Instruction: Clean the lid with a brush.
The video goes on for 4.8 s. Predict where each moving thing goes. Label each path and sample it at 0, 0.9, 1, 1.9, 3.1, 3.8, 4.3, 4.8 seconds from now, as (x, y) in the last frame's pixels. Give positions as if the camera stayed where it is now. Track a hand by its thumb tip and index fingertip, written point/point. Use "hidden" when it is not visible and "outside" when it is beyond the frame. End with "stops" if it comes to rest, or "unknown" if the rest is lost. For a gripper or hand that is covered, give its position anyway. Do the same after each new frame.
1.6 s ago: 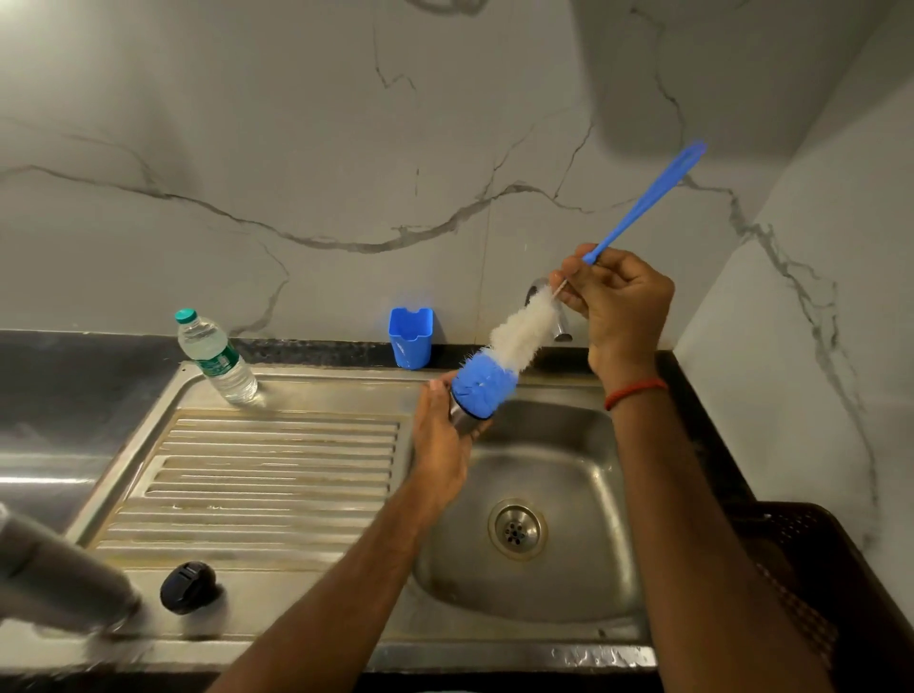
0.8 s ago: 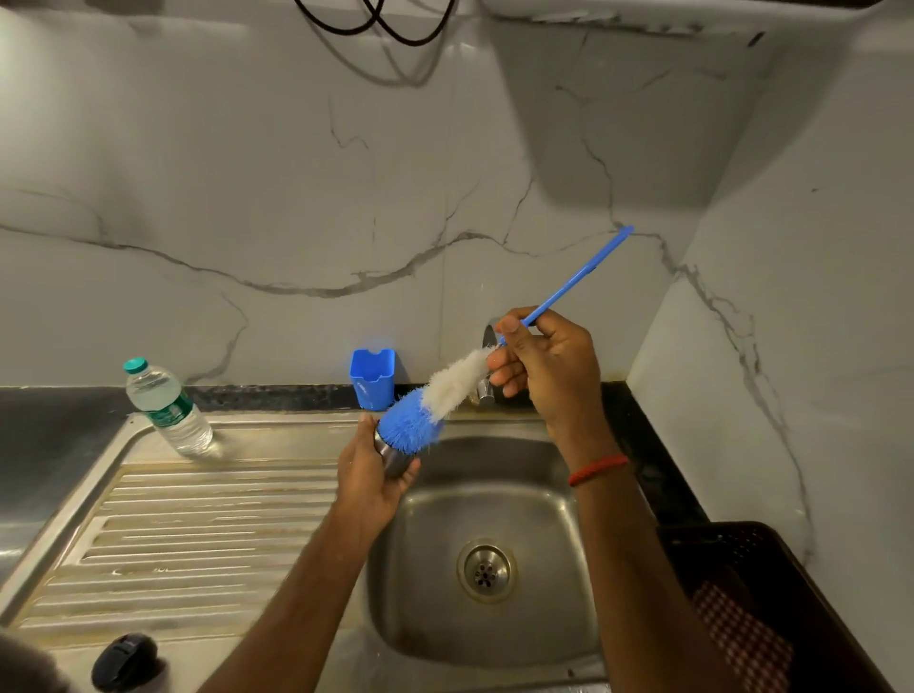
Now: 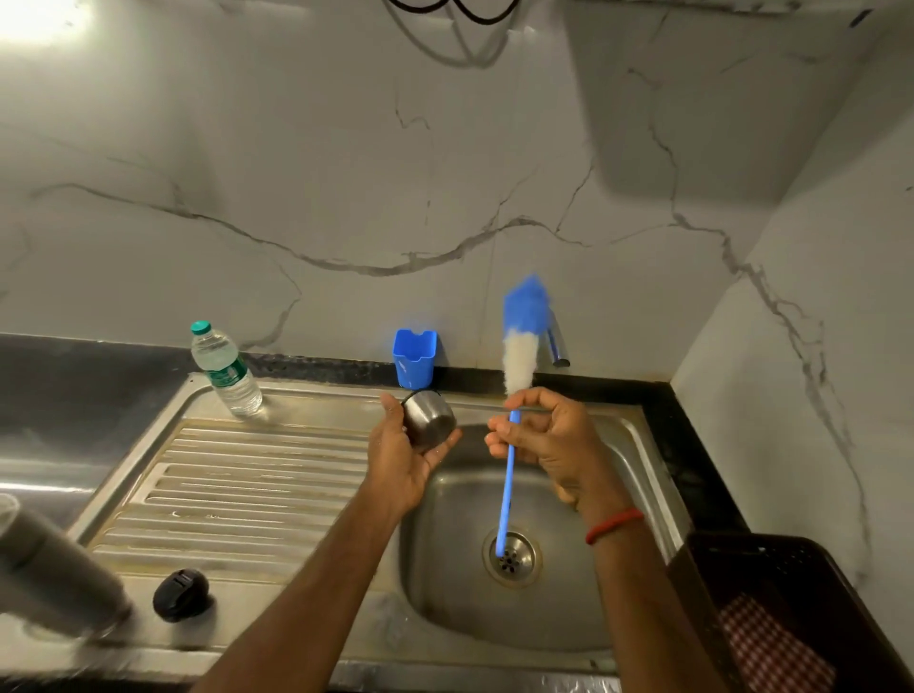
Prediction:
blue and white bottle brush: (518, 372) (489, 400) (487, 401) (473, 397) (440, 392) (475, 419) (451, 406) (447, 391)
steel thermos lid with black interior: (428, 419) (439, 404) (433, 400) (423, 399) (410, 403) (401, 422) (409, 424) (410, 411)
left hand: (391, 397)/(421, 407) (432, 403)/(438, 398) (428, 397)/(436, 390) (421, 393)/(430, 383) (403, 381)/(415, 379) (375, 390)/(393, 391) (379, 384)/(397, 380) (391, 387)/(401, 385)
right hand: (498, 427)/(504, 409) (522, 423)/(522, 401) (519, 425)/(520, 398) (508, 440)/(511, 412) (472, 432)/(472, 414) (502, 441)/(491, 442) (478, 432)/(468, 432) (467, 429)/(459, 436)

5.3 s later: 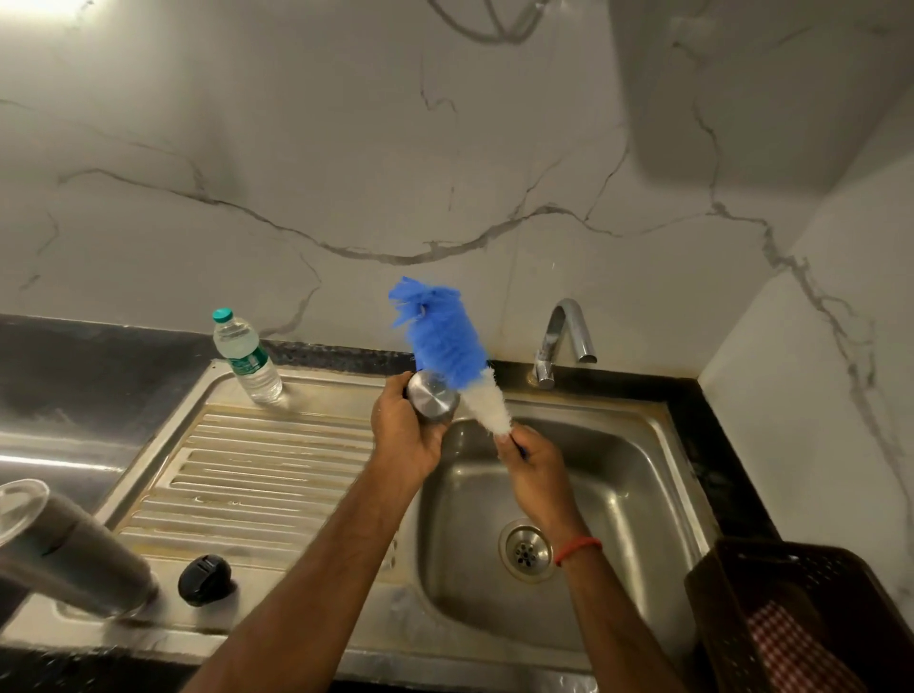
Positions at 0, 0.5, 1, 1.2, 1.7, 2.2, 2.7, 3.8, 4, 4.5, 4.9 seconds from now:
blue and white bottle brush: (481, 397) (479, 391) (461, 411) (484, 450) (526, 370) (550, 392) (483, 448) (498, 388) (488, 392) (547, 382) (497, 405)
steel thermos lid with black interior: (433, 396) (421, 409) (407, 400) (401, 407) (452, 426) (443, 426) (427, 442) (430, 418) (436, 419) (431, 433) (445, 432)
left hand: (418, 371)/(429, 372) (402, 382)/(413, 387) (399, 372)/(404, 373) (379, 376)/(415, 378) (446, 390)/(483, 416) (436, 394)/(466, 413) (393, 393)/(424, 391) (385, 385)/(447, 395) (387, 383)/(453, 395) (393, 394)/(440, 413) (409, 387)/(473, 410)
right hand: (500, 439)/(491, 453) (511, 435)/(508, 411) (497, 447)/(491, 463) (513, 468)/(507, 489) (537, 417)/(535, 433) (531, 452)/(546, 459) (514, 472)/(508, 482) (496, 439)/(500, 445) (476, 451)/(485, 457) (520, 447)/(527, 435) (480, 456)/(496, 481)

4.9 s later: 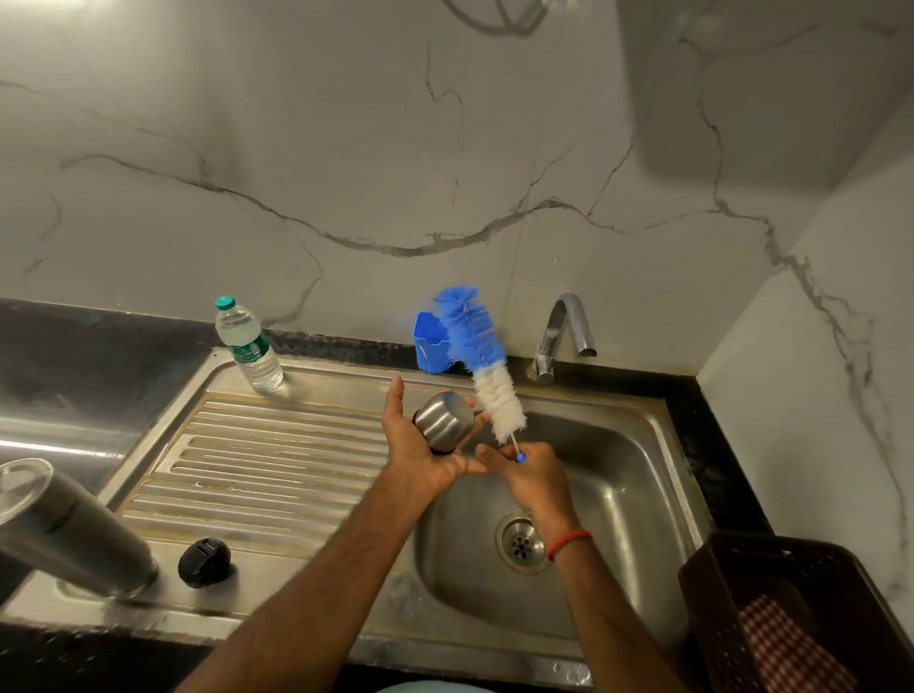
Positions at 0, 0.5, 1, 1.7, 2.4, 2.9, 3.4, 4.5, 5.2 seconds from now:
blue and white bottle brush: (497, 396) (521, 391) (526, 384) (487, 420) (482, 434) (518, 428) (488, 432) (475, 451) (450, 344)
steel thermos lid with black interior: (444, 421) (438, 424) (432, 425) (430, 417) (421, 417) (419, 406) (386, 392) (347, 389) (358, 376)
left hand: (409, 376)/(473, 401) (411, 380)/(463, 405) (415, 385)/(449, 408) (423, 396)/(434, 399) (406, 380)/(445, 405) (390, 385)/(429, 402) (371, 367)/(385, 377) (324, 364)/(331, 369) (334, 349)/(368, 366)
right hand: (478, 447)/(494, 471) (492, 451)/(495, 452) (500, 446)/(512, 449) (508, 451)/(508, 480) (509, 459)/(518, 492) (547, 456)/(535, 478) (534, 448)/(532, 444) (509, 471)/(508, 488) (449, 366)/(443, 374)

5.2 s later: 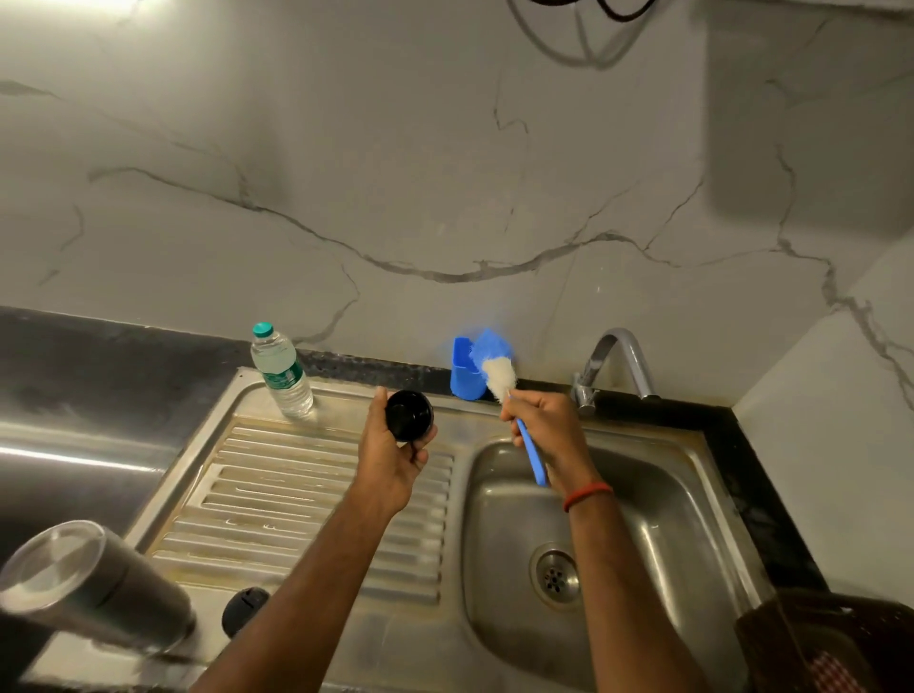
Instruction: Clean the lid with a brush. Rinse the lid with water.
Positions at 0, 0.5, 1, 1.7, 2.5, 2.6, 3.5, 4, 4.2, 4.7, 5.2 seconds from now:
blue and white bottle brush: (501, 381) (477, 337) (477, 318) (471, 328) stops
steel thermos lid with black interior: (408, 416) (406, 408) (416, 397) (476, 433) (586, 444) (605, 435) (613, 434) (616, 437) (611, 440) (585, 463) (611, 473)
left hand: (386, 389)/(417, 403) (389, 381)/(410, 397) (400, 370)/(419, 387) (470, 404)/(480, 422) (547, 402)/(566, 439) (553, 405)/(563, 430) (600, 397)/(597, 415) (592, 387)/(590, 417) (596, 386)/(598, 426) (570, 432)/(584, 451) (571, 438)/(583, 449)
right hand: (507, 410)/(500, 418) (501, 306)/(483, 320) (482, 295)/(502, 275) (532, 482)/(541, 460) (570, 463)/(593, 420) (587, 447)/(607, 416) (606, 435)/(618, 421) (596, 452)/(621, 420) (591, 457)/(616, 423) (584, 468)/(587, 448) (604, 457)/(601, 468)

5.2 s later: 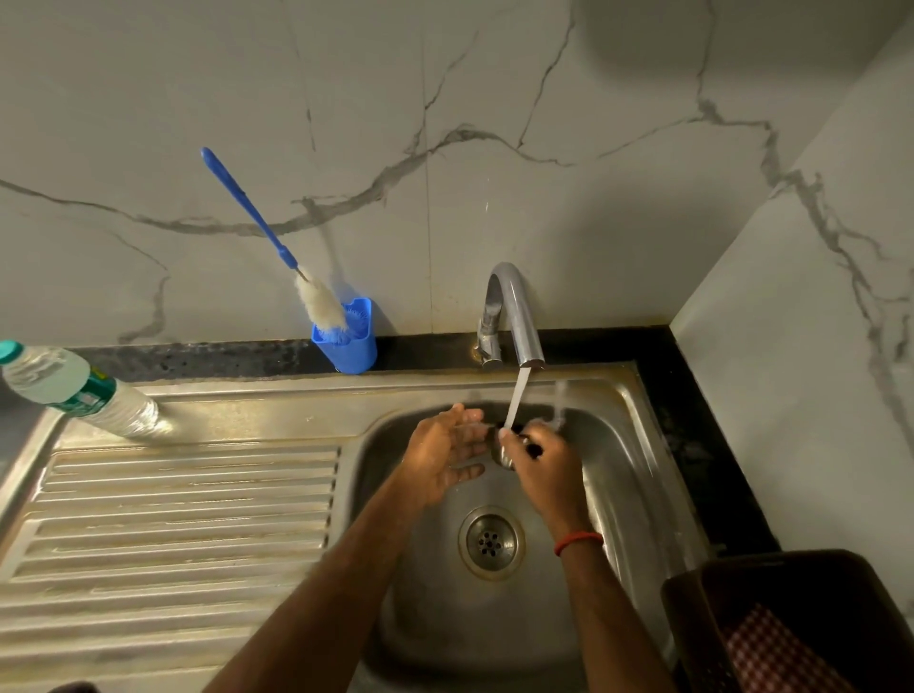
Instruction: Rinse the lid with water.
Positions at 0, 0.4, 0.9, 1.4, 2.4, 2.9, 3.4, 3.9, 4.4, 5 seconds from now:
steel thermos lid with black interior: (514, 446) (491, 427) (504, 435) (505, 439) (505, 438) (504, 439) (499, 445) (495, 451) (482, 410) (474, 507)
left hand: (465, 410)/(484, 418) (470, 409)/(491, 421) (490, 407)/(490, 412) (468, 393)/(476, 407) (491, 340)/(495, 338) (494, 348)/(490, 342) (538, 367)/(502, 347) (489, 413)/(491, 441) (437, 423)/(452, 443) (408, 451)/(405, 478)
right hand: (503, 429)/(503, 440) (510, 387)/(491, 427) (482, 459)/(488, 418) (517, 416)/(482, 441) (490, 466)/(504, 412) (487, 470)/(500, 420) (512, 405)/(499, 422) (490, 411)/(498, 428) (453, 453)/(477, 392) (454, 554)/(455, 519)

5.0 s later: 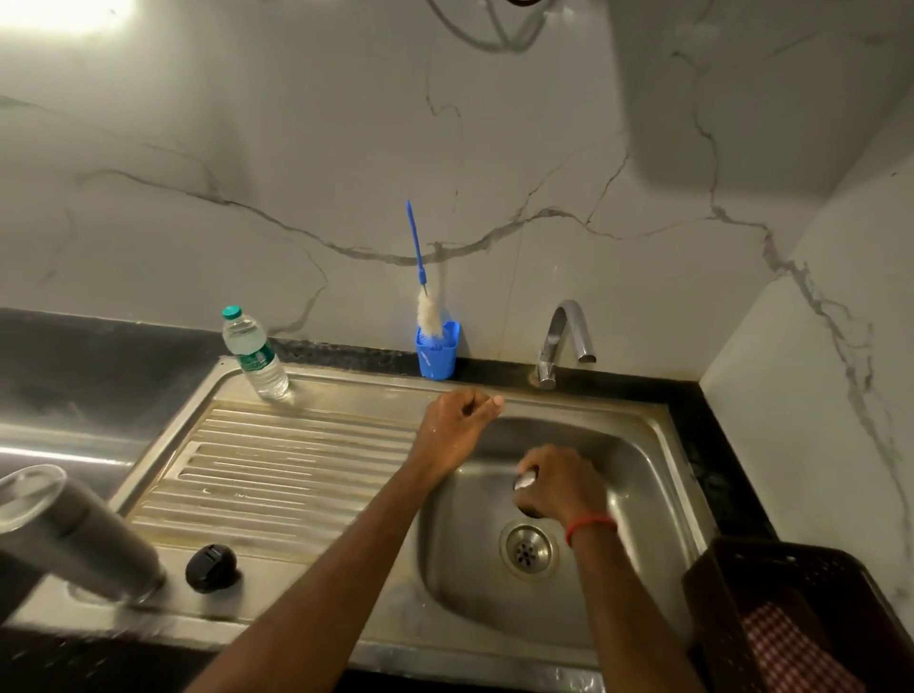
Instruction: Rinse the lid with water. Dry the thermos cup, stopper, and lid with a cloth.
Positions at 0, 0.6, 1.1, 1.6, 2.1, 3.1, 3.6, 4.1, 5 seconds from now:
steel thermos lid with black interior: (527, 481) (457, 445) (332, 490) (289, 573) (283, 574) (276, 558) (276, 558) hidden hidden
left hand: (497, 399)/(490, 423) (413, 426)/(413, 432) (295, 445)/(298, 452) (219, 461)/(239, 467) (207, 460)/(227, 470) (491, 429)/(483, 413) (607, 454)/(597, 418) (748, 544)/(734, 486) (798, 617)/(781, 559)
right hand: (515, 494)/(517, 472) (435, 461)/(448, 424) (299, 530)/(298, 473) (267, 598)/(253, 556) (257, 598)/(250, 544) (515, 418)/(507, 405) (620, 447)/(633, 418) (774, 585)/(795, 567) (804, 659)/(814, 640)

